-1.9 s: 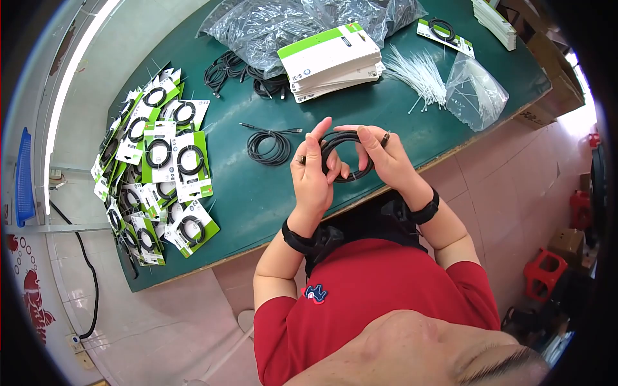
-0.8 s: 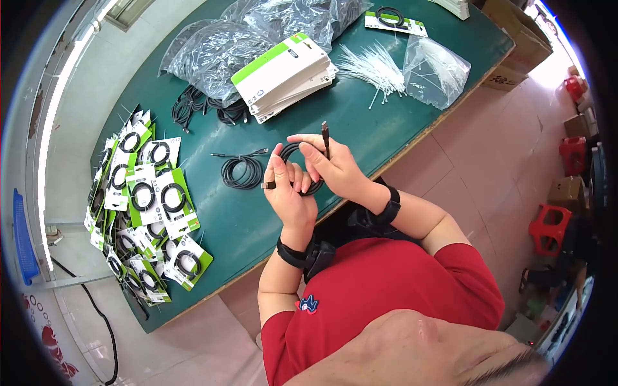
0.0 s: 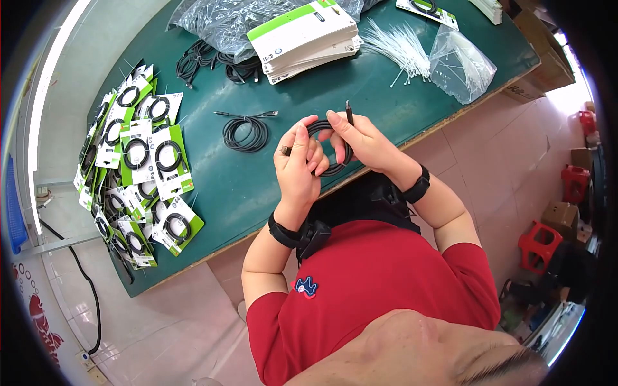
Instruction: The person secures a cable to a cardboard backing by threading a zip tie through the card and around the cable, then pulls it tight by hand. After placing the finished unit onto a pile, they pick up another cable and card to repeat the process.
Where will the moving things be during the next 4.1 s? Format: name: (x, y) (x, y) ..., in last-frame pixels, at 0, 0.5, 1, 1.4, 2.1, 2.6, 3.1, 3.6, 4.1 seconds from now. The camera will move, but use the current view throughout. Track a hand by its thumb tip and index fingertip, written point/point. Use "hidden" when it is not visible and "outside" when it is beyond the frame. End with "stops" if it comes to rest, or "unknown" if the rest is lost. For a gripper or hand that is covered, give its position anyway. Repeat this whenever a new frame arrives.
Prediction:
coiled black cable: (327, 147) (324, 149) (320, 144) (320, 154) (319, 152) (314, 151) (329, 173) (377, 107) (408, 92)
left hand: (298, 126)/(314, 117) (297, 126)/(313, 120) (277, 127)/(305, 113) (276, 126)/(311, 126) (280, 127)/(307, 134) (275, 131)/(293, 137) (309, 130)/(320, 144) (315, 52)/(302, 30) (295, 52)/(296, 41)
right hand: (331, 112)/(333, 141) (325, 115)/(337, 145) (333, 108)/(341, 142) (333, 121)/(344, 153) (329, 117)/(342, 150) (340, 108)/(330, 131) (365, 185)/(351, 180) (389, 136)/(388, 126) (409, 117)/(413, 107)

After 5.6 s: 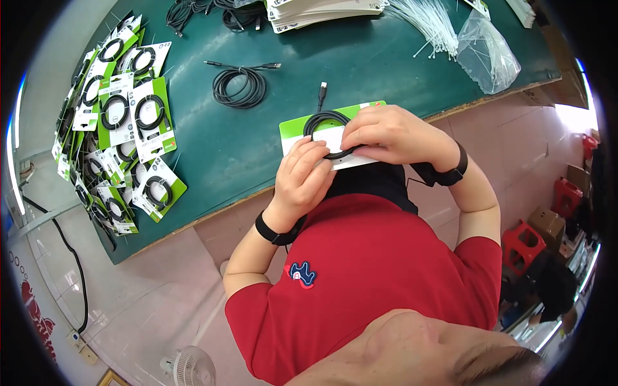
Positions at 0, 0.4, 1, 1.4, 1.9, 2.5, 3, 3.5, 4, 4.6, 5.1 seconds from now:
coiled black cable: (329, 134) (330, 133) (332, 135) (332, 134) (329, 93) (328, 91) (310, 98) (323, 106) (326, 111) (327, 109) (329, 116)
green and white backing card: (334, 136) (339, 135) (346, 137) (348, 137) (344, 108) (332, 116) (328, 121) (332, 126) (334, 131) (336, 130) (341, 130)
white zip tie: hidden hidden (420, 45) (428, 42) (390, 86) (351, 92) (333, 102) (335, 129) (340, 119) (334, 122) (337, 132)
left hand: (330, 167)/(329, 163) (328, 166)/(334, 162) (329, 166)/(335, 164) (330, 167)/(333, 161) (324, 107)/(315, 100) (322, 110)/(317, 97) (323, 112)/(317, 103) (334, 126)/(321, 115) (333, 126)/(320, 118) (329, 126)/(320, 116) (330, 135)/(323, 126)
right hand: (359, 155)/(348, 145) (354, 153)/(346, 143) (430, 46)/(425, 44) (428, 40)/(423, 36) (401, 77)/(399, 69) (361, 86)/(359, 79) (345, 108)/(338, 98) (346, 128)/(341, 122) (350, 119)/(350, 113) (348, 127)/(346, 123) (370, 130)/(364, 122)

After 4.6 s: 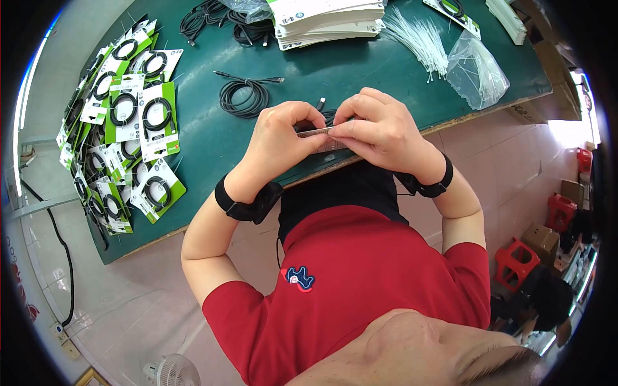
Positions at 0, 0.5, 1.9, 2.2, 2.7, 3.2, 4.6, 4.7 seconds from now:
coiled black cable: (323, 120) (325, 125) (333, 167) (333, 166) (333, 165) stops
green and white backing card: (331, 137) (335, 136) (344, 175) stops
white zip tie: (329, 129) (332, 136) (353, 170) (352, 156) (344, 156) (344, 151) stops
left hand: (325, 135)/(317, 125) (325, 142)/(319, 134) (328, 191)/(331, 186) stops
right hand: (341, 135)/(339, 130) (361, 136)/(355, 128) (370, 169)/(373, 161) (358, 148)/(360, 148) (346, 133)/(343, 135) stops

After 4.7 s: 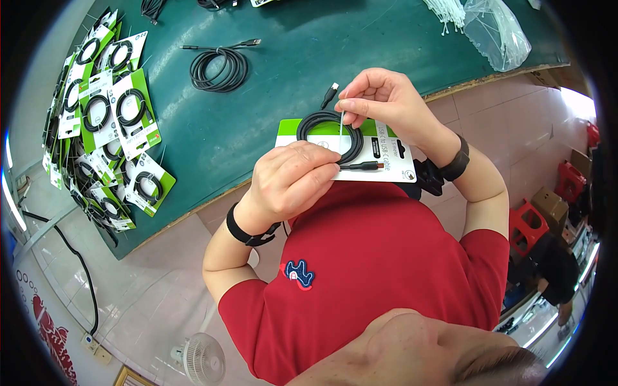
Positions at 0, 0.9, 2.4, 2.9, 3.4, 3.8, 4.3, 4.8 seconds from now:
coiled black cable: (329, 138) (331, 123) (340, 121) (339, 120) (334, 122) stops
green and white backing card: (345, 150) (350, 132) (352, 130) (353, 131) (352, 138) (348, 148) (348, 146) (349, 143)
white zip tie: (342, 122) (343, 124) (346, 118) (343, 123) (342, 132) (342, 142) stops
left hand: (326, 172)/(330, 167) (333, 133)/(332, 119) (332, 133)/(334, 122) (331, 133)/(329, 124) (331, 141)/(323, 134) stops
right hand: (346, 104)/(342, 100) (360, 113)/(352, 109) (358, 108)/(355, 106) (354, 116)/(354, 114) (361, 124)/(354, 120) (360, 137)/(354, 129) (358, 140)/(354, 134) (354, 136)/(353, 134)

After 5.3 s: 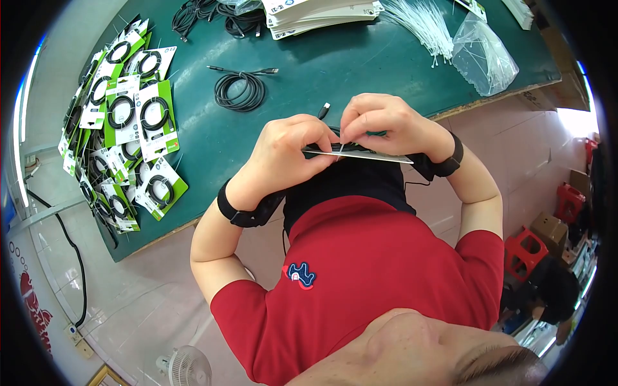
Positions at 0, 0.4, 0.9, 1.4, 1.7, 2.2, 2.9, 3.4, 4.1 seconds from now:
coiled black cable: (334, 141) (334, 141) (317, 117) (307, 109) (310, 119) (319, 123) (335, 127) (321, 137) (328, 138)
green and white backing card: (346, 154) (347, 155) (331, 122) (331, 119) (337, 121) (344, 127) (356, 132) (338, 133) (334, 136)
white zip tie: (341, 150) (338, 157) (334, 122) (328, 143) (330, 143) (346, 158) stops
left hand: (331, 155)/(322, 149) (332, 155)/(322, 149) (328, 131)/(318, 126) (314, 134)/(308, 134) (316, 142)/(314, 145) (321, 148)/(317, 147) (331, 151)/(330, 147) (335, 168)/(337, 160) (333, 162)/(331, 153)
right hand: (352, 142)/(349, 139) (352, 146)/(347, 146) (354, 136)/(343, 130) (343, 169)/(335, 164) (335, 158)/(333, 147) (342, 163)/(335, 156) (353, 176)/(344, 172) (400, 155)/(393, 146) (353, 155)/(348, 143)

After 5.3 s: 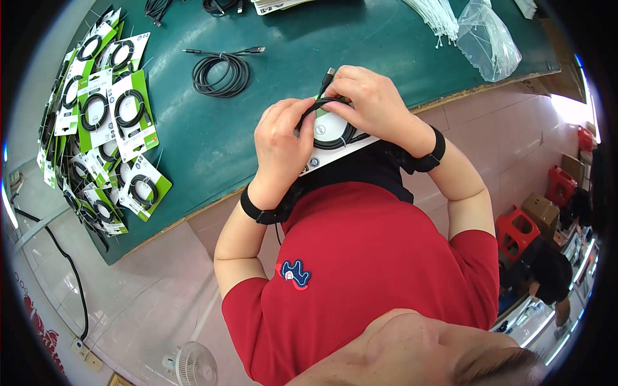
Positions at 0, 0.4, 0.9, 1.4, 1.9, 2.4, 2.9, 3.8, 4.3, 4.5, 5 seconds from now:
coiled black cable: (328, 124) (331, 124) (328, 130) (329, 142) (318, 128) (311, 129) (314, 130) (322, 125) stops
green and white backing card: (333, 133) (333, 130) (335, 135) (337, 149) (322, 120) (316, 119) (314, 120) (328, 113) stops
white zip tie: (344, 142) (344, 142) (337, 151) (341, 164) (325, 160) (322, 151) (324, 151) stops
white zip tie: hidden hidden hidden hidden hidden hidden hidden (425, 11) (430, 23) (430, 27) (440, 26)
left hand: (311, 117)/(311, 103) (314, 113)/(313, 100) (315, 116)/(317, 101) (315, 129)/(312, 114) (301, 122)/(303, 111) (298, 132)/(299, 120) (298, 137)/(302, 122) stops
right hand: (330, 106)/(333, 95) (334, 101)/(330, 84) (346, 100)/(346, 92) (344, 109)/(343, 101) (338, 108)/(332, 98) (336, 119)/(329, 112) (334, 125)/(326, 117) (431, 22)/(431, 15) (433, 27)/(434, 31) stops

